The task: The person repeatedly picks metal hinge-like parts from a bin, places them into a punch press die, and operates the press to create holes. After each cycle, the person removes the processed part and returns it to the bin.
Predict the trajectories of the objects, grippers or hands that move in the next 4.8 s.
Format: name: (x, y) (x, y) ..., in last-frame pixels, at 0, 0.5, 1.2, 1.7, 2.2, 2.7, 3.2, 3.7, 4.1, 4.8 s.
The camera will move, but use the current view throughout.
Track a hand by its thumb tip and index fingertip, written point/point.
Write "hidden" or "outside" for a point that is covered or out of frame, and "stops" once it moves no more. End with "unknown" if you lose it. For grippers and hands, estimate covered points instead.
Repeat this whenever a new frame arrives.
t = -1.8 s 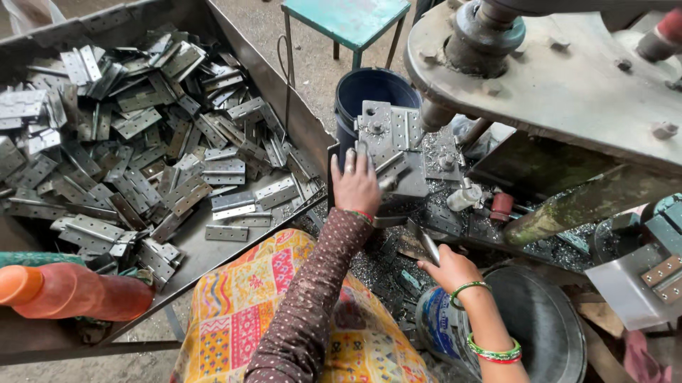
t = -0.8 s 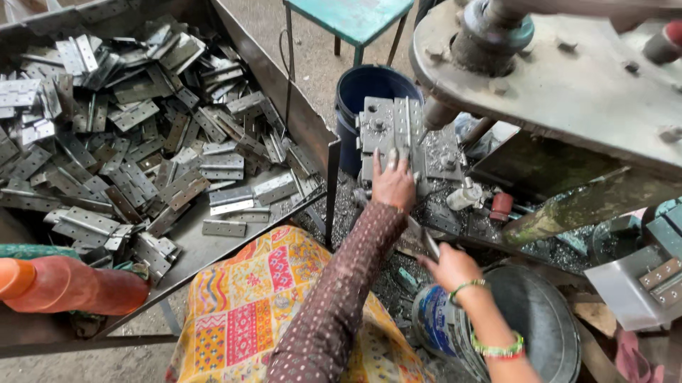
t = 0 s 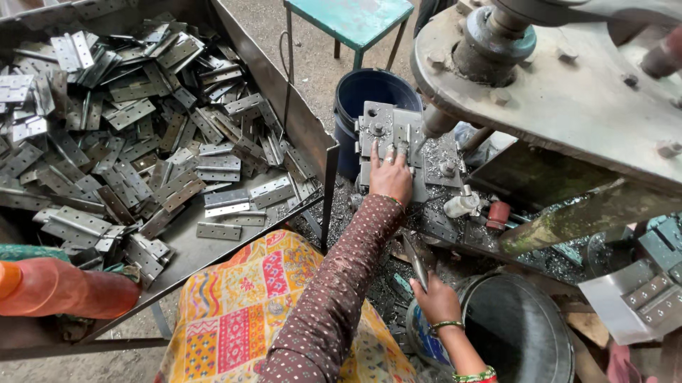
metal press lever handle: (416, 262) (415, 266) (425, 245) (424, 247) (423, 247) (425, 252) (426, 251) (427, 252) (427, 255) (457, 251)
steel hinge with holes: (408, 143) (407, 133) (404, 201) (392, 168) (407, 165) (408, 158) (409, 148) (409, 136) stops
steel hinge with holes: (226, 202) (226, 202) (226, 202) (226, 202) (226, 202) (226, 202) (226, 202) (226, 202) (226, 202) (248, 202)
left hand: (407, 172)/(402, 177) (408, 163)/(405, 166) (414, 206)/(413, 203) (389, 180)/(374, 162) (408, 185)/(403, 170) (406, 183)/(401, 179) (404, 177)/(404, 175) (410, 175)/(408, 177) (412, 175)/(408, 170) (248, 212)/(249, 205)
right hand: (411, 280)/(426, 281) (410, 277)/(426, 279) (434, 243)/(450, 235) (434, 244)/(448, 238) (429, 255)/(443, 247) (417, 272)/(437, 268) (419, 269)/(437, 269) (421, 270)/(440, 270) (423, 281)/(439, 279) (454, 270)/(469, 275)

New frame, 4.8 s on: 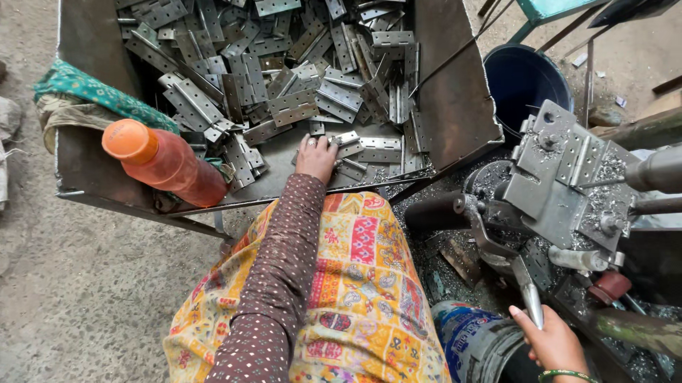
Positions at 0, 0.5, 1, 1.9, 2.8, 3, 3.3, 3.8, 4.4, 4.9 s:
metal press lever handle: (527, 293) (521, 282) (501, 277) (495, 273) (474, 276) (492, 274) (476, 281) (472, 279) (482, 274) (503, 271)
steel hinge with holes: (581, 161) (581, 161) (581, 161) (581, 161) (581, 149) (582, 140) (587, 134) hidden hidden hidden
steel hinge with holes: (343, 145) (337, 148) (341, 154) (544, 194) (546, 190) (550, 180) (554, 173) (560, 163) (560, 147) (546, 230)
left hand: (330, 151)/(334, 143) (340, 164)/(333, 138) (337, 158)/(339, 139) (514, 208)/(504, 205) (514, 206)/(508, 201) (524, 197)/(513, 199) (515, 205)/(508, 204) (520, 198)/(517, 200) (527, 181)/(513, 182) (510, 239)/(514, 232)
right hand: (515, 310)/(526, 321) (509, 301)/(519, 316) (488, 294)/(502, 306) (481, 284)/(498, 294) (458, 289)/(472, 297) (477, 288)/(490, 300) (462, 292)/(475, 298) (458, 297)/(471, 307) (468, 288)/(483, 297) (514, 279)/(532, 278)

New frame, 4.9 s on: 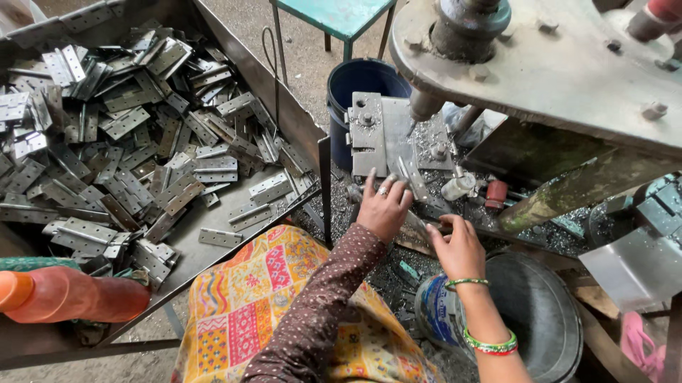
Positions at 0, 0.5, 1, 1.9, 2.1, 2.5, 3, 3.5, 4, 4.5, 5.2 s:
metal press lever handle: (422, 227) (423, 230) (424, 229) (421, 249) (429, 233) (424, 239) (431, 241) (444, 232) (437, 231) (428, 237) (418, 249)
steel hinge with holes: (409, 179) (391, 158) (400, 151) (402, 139) (400, 130) (400, 128) (398, 122) (398, 122) (398, 122) (398, 122) (397, 112)
steel hinge with holes: (270, 188) (270, 188) (270, 188) (270, 188) (270, 188) (270, 188) (270, 188) (282, 188) (285, 183) (402, 162) (401, 149)
left hand: (406, 200)/(405, 193) (405, 171)/(391, 149) (401, 172)/(397, 160) (403, 164)/(401, 165) (401, 161)/(399, 163) (403, 164)/(400, 163) (396, 163)/(390, 151) (270, 186)/(253, 179) (283, 189)/(280, 174) (410, 190)/(413, 176) (403, 175)/(398, 171)
right hand: (431, 228)/(445, 219) (432, 228)/(444, 221) (431, 234)/(443, 226) (414, 264)/(433, 265) (425, 251)/(443, 254) (417, 258)/(437, 258) (425, 260)/(445, 263) (441, 251)/(463, 259) (435, 251)/(456, 256) (421, 249)/(441, 250) (414, 267)/(432, 265)

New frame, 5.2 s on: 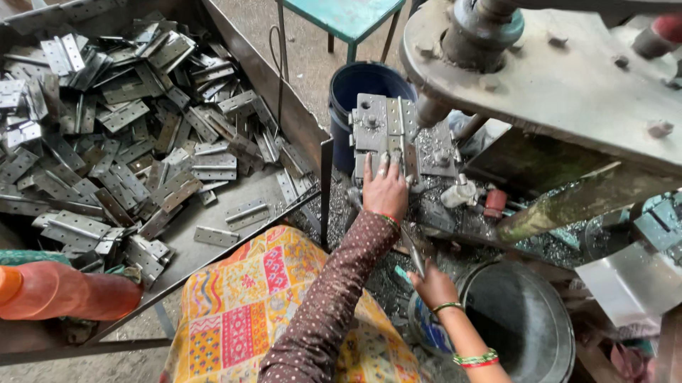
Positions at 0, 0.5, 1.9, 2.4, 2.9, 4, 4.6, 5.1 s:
metal press lever handle: (415, 254) (415, 252) (424, 239) (421, 238) (420, 238) (414, 253) stops
steel hinge with holes: (403, 154) (402, 144) (407, 177) (384, 163) (403, 168) (402, 154) (404, 143) (401, 135)
left hand: (404, 180)/(398, 176) (399, 183)/(398, 186) (402, 203)/(400, 193) (413, 183)/(413, 174) (412, 194)/(397, 179) (400, 181)/(398, 178) (402, 174)/(400, 171) (404, 167)/(399, 162)
right hand: (410, 272)/(428, 271) (410, 274)/(425, 277) (422, 241)/(437, 235) (426, 239)/(442, 231) (427, 241)/(440, 234) (410, 270)/(426, 269) (411, 264)/(427, 262) (412, 265)/(431, 267)

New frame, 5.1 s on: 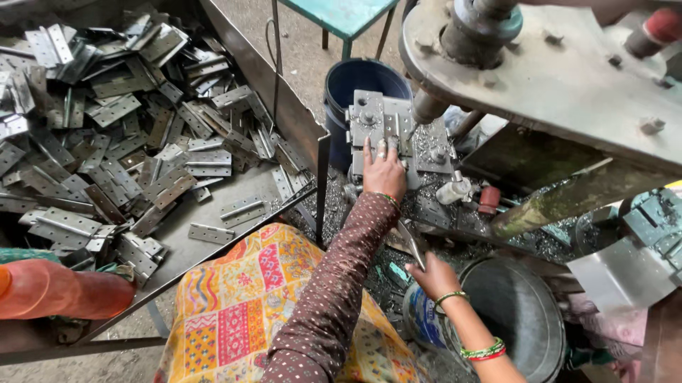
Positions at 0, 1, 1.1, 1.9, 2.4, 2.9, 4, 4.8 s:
metal press lever handle: (412, 247) (415, 246) (420, 244) (445, 238) (442, 237) (423, 239) (409, 250) (417, 240)
steel hinge with holes: (397, 132) (399, 118) (401, 122) (401, 122) (401, 122) (401, 122) (398, 113) (396, 99)
steel hinge with holes: (242, 211) (242, 211) (242, 211) (257, 201) (253, 186) (273, 164) (399, 150) (398, 131)
left hand: (400, 164)/(395, 159) (405, 161)/(406, 164) (395, 166)/(392, 157) (267, 207)/(267, 205) (261, 187)/(253, 181) (279, 175)/(280, 160) (396, 176)/(391, 171) (398, 158)/(397, 160)
right hand: (407, 262)/(426, 264) (411, 267)/(427, 267) (415, 264)/(430, 265) (442, 258)/(460, 268) (440, 256)/(457, 266) (420, 256)/(435, 261) (404, 269)/(420, 268) (412, 260)/(429, 263)

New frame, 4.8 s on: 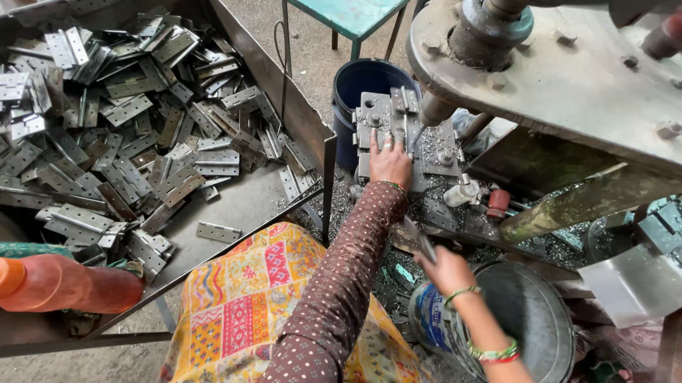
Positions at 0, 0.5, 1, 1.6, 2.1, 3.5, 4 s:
steel hinge with holes: (405, 132) (406, 123) (407, 156) (384, 162) (406, 156) (406, 132) (406, 121)
left hand: (405, 159)/(404, 161) (405, 155)/(403, 163) (402, 192)/(405, 183) (413, 186)/(419, 167) (412, 179)/(401, 168) (403, 162)/(402, 163) (414, 153)/(407, 156)
right hand: (418, 262)/(436, 266) (417, 263)/(435, 268) (421, 246)/(436, 243) (430, 238)/(445, 230) (430, 239)/(443, 233) (415, 265)/(429, 267) (417, 266)/(432, 267)

